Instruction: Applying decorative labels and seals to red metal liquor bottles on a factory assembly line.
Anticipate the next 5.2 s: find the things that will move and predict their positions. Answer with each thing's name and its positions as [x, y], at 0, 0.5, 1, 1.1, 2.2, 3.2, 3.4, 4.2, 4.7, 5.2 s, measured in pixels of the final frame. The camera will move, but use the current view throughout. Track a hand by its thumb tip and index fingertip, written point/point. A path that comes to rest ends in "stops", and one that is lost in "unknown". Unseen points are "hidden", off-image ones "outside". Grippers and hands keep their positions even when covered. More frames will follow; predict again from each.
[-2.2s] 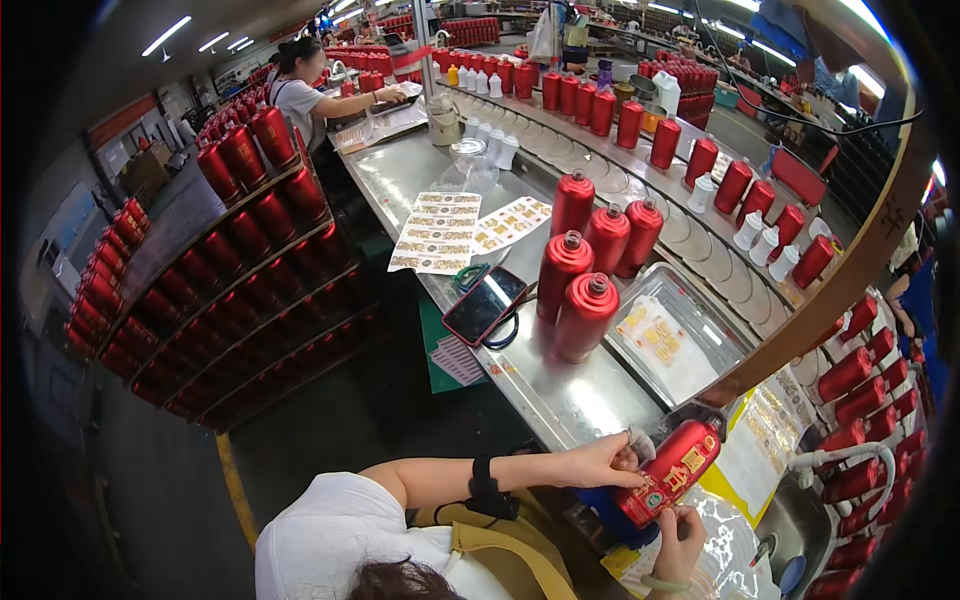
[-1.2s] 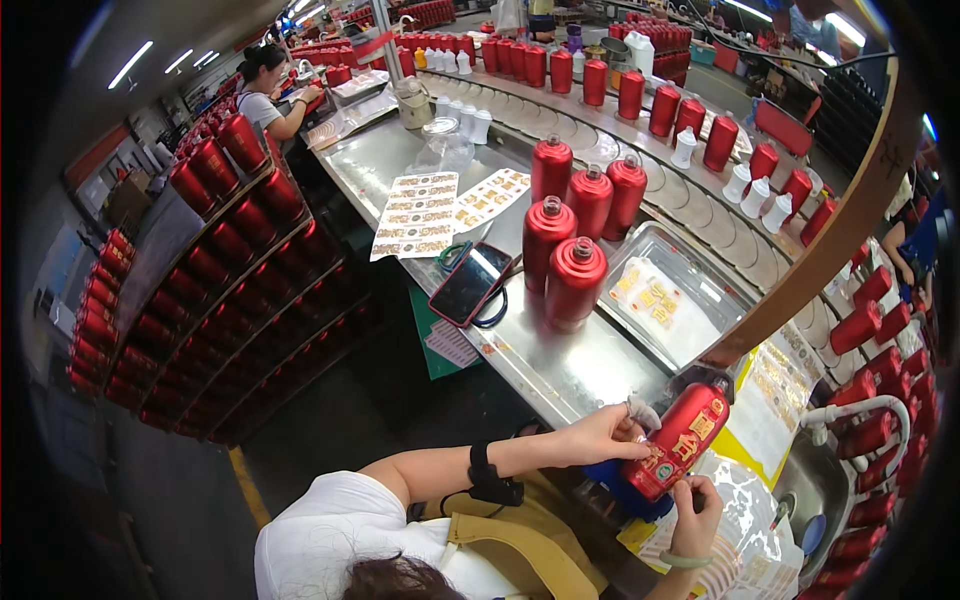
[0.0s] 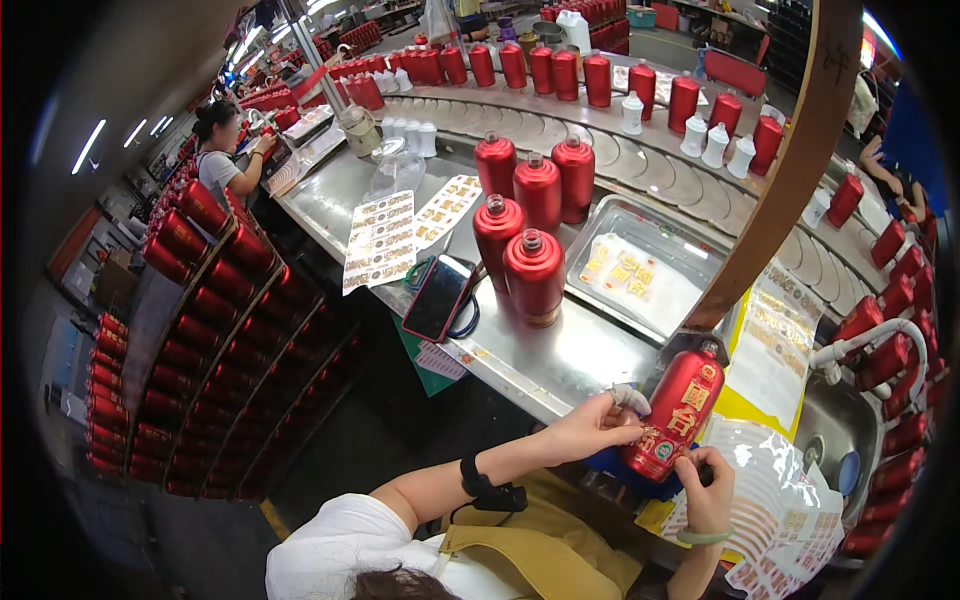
left hand: [640, 431]/[645, 414] [639, 432]/[644, 411] [632, 428]/[638, 405] [629, 425]/[637, 404] [633, 424]/[638, 403] [634, 424]/[638, 404] [635, 424]/[638, 405] [634, 425]/[638, 405] [634, 425]/[637, 401] [610, 411]/[614, 385]
right hand: [677, 459]/[685, 463] [676, 459]/[684, 462] [677, 457]/[677, 458] [676, 457]/[676, 459] [679, 452]/[675, 457] [677, 454]/[675, 457] [677, 453]/[675, 456] [676, 454]/[675, 457] [725, 447]/[732, 435] [705, 461]/[717, 440]

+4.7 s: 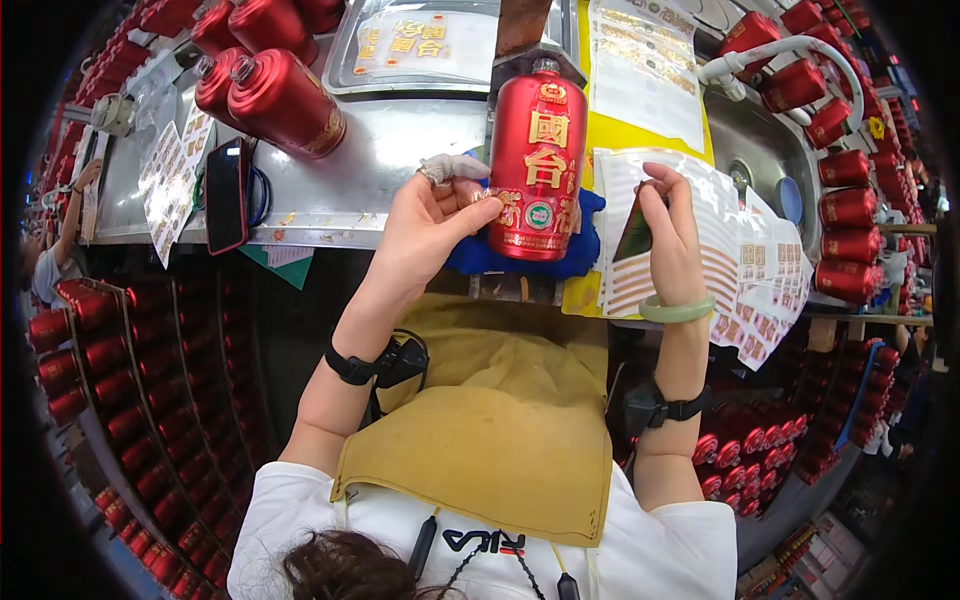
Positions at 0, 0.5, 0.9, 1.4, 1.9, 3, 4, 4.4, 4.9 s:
gold decal band with green emblem: [537, 214] [539, 211] [541, 209] [519, 210] [541, 200] [511, 212] [534, 204] [537, 210] [541, 210]
dark green squeegee card: [634, 229] [629, 236] [617, 229] [603, 220] hidden [587, 218] [624, 212] [620, 212] [613, 203]
left hand: [495, 203]/[485, 172] [461, 199]/[450, 166] [536, 287]/[493, 177] [525, 248]/[490, 166] [539, 261]/[541, 183] [525, 241]/[491, 147] [534, 255]/[491, 142] [528, 204]/[497, 133] [533, 199]/[498, 129]
right hand: [633, 190]/[636, 173] [615, 215]/[618, 185] [525, 249]/[590, 164] [539, 228]/[579, 173] [595, 190]/[596, 170] [589, 203]/[599, 186] [634, 202]/[636, 184] [628, 205]/[643, 172] [619, 197]/[633, 165]

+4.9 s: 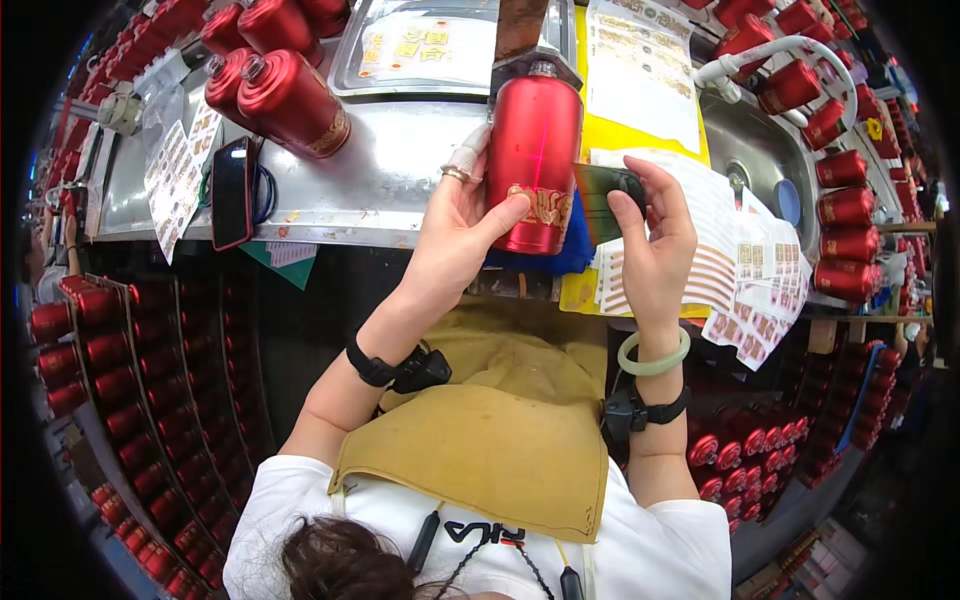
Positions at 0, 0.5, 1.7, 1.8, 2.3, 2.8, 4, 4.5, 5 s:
dark green squeegee card: [607, 199] [611, 198] [572, 123] [493, 227] [688, 145] [678, 162] [603, 220] [601, 222] [628, 211]
left hand: [529, 196]/[496, 129] [524, 229]/[510, 152] [521, 238]/[480, 148] [516, 245]/[478, 149] [506, 242]/[516, 229] [487, 232]/[450, 161] [497, 214]/[486, 149] [495, 212]/[488, 150] [531, 278]/[546, 236]
right hand: [613, 193]/[626, 163] [615, 191]/[632, 162] [570, 156]/[563, 143] [538, 246]/[518, 248] [694, 135]/[713, 123] [689, 153]/[704, 132] [563, 225]/[587, 186] [564, 227]/[587, 186] [582, 211]/[596, 177]

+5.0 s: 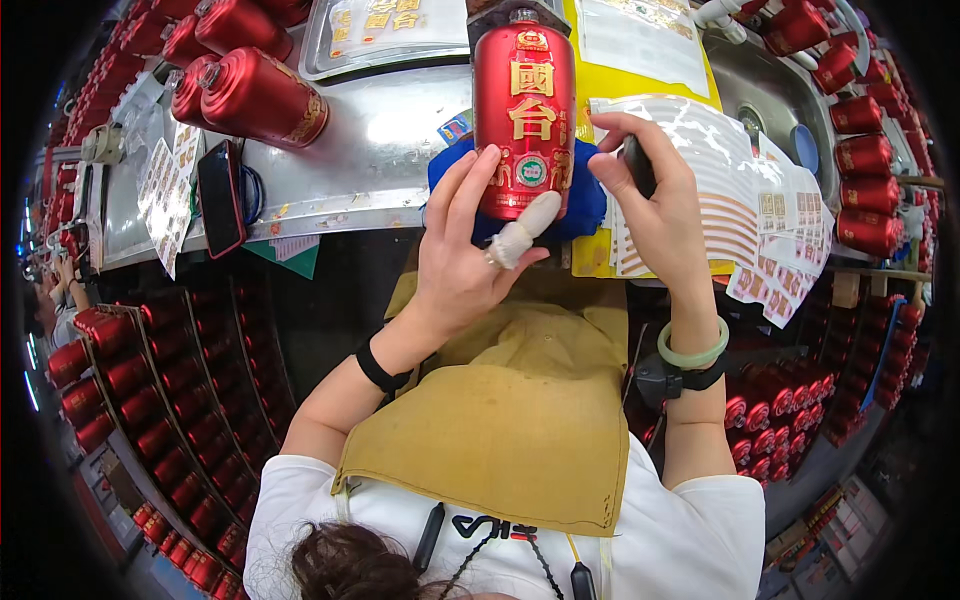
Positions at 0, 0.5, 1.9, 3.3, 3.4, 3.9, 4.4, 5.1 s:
red liquor bottle with gold characters: [525, 120] [528, 120] [523, 118] [523, 124] [527, 118] [504, 122] [519, 111] [520, 115]
gold decal band with green emblem: [530, 169] [532, 171] [500, 169] [529, 175] [531, 172] [499, 190] [499, 171] hidden
dark green squeegee card: [638, 165] [660, 160] [521, 196] [513, 65] outside [517, 99] [492, 211] [520, 170]
left hand: [538, 246]/[549, 200] [541, 222]/[565, 176] [499, 207]/[455, 121] [519, 207]/[462, 120] [520, 203]/[458, 113] [511, 211]/[458, 124] [518, 217]/[470, 126] [533, 212]/[467, 122]
right hand: [586, 168]/[599, 130] [643, 127]/[621, 112] [556, 194]/[536, 181] [525, 67]/[521, 47] [561, 9]/outside [521, 165]/[501, 150] [514, 213]/[503, 191] [542, 183]/[532, 160]

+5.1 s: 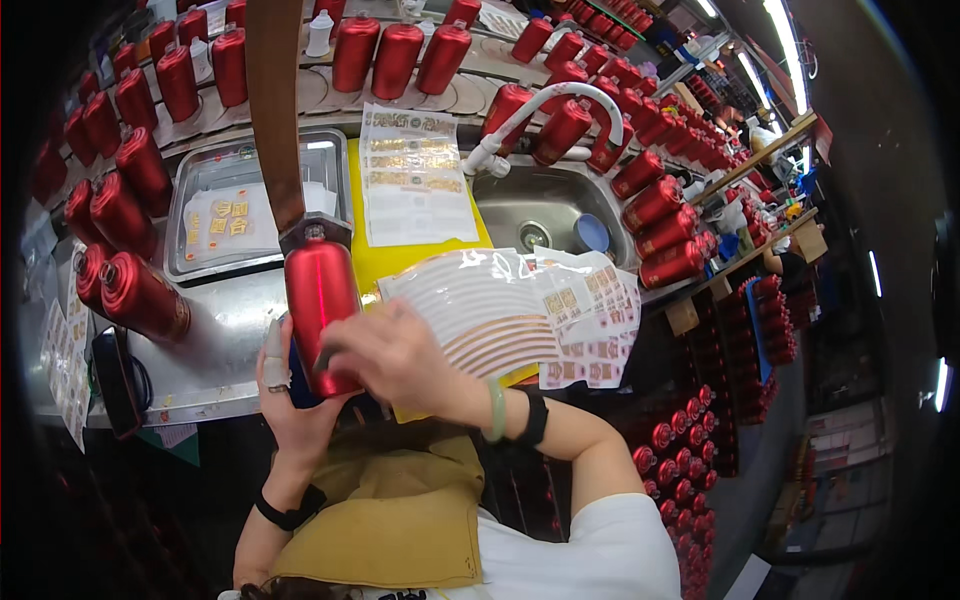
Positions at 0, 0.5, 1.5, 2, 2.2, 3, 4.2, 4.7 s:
dark green squeegee card: [327, 358] [327, 371] [484, 303] [474, 324] [472, 328] [400, 379] [407, 373] [424, 369]
thin gold decal strip: hidden hidden [467, 335] [467, 335] [445, 353] [339, 393] [345, 390] [347, 389]
left hand: [352, 384]/[287, 325] [363, 385]/[284, 318] [345, 383]/[287, 312] [348, 384]/[290, 316] [345, 384]/[288, 317] [334, 385]/[294, 329] [339, 398]/[340, 383] [327, 386]/[324, 382]
right hand: [345, 364]/[332, 351] [359, 385]/[344, 380] [448, 316]/[485, 309] [453, 342]/[461, 331] [455, 341]/[459, 336] [357, 388]/[370, 385] [363, 381]/[378, 379] [381, 378]/[397, 375]

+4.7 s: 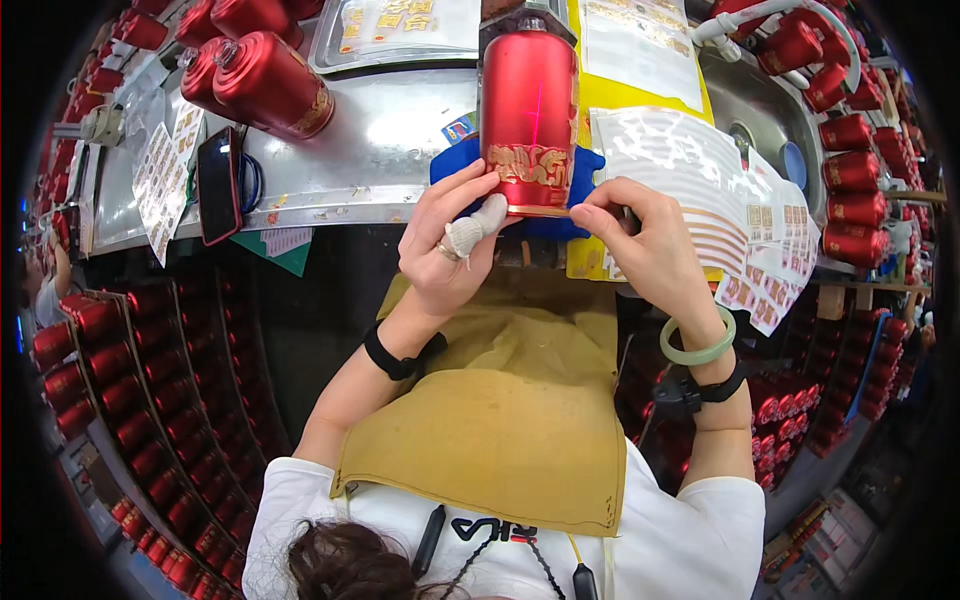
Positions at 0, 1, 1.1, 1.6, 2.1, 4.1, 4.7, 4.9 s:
gold decal band with green emblem: [531, 165] [530, 166] [523, 164] [529, 160] [523, 172] [518, 161] [506, 162] [509, 154]
left hand: [503, 204]/[505, 196] [503, 202]/[508, 194] [501, 204]/[500, 195] [508, 202]/[511, 191] [506, 211]/[516, 202] [504, 204]/[508, 193] [505, 204]/[513, 196] [517, 202]/[531, 197]

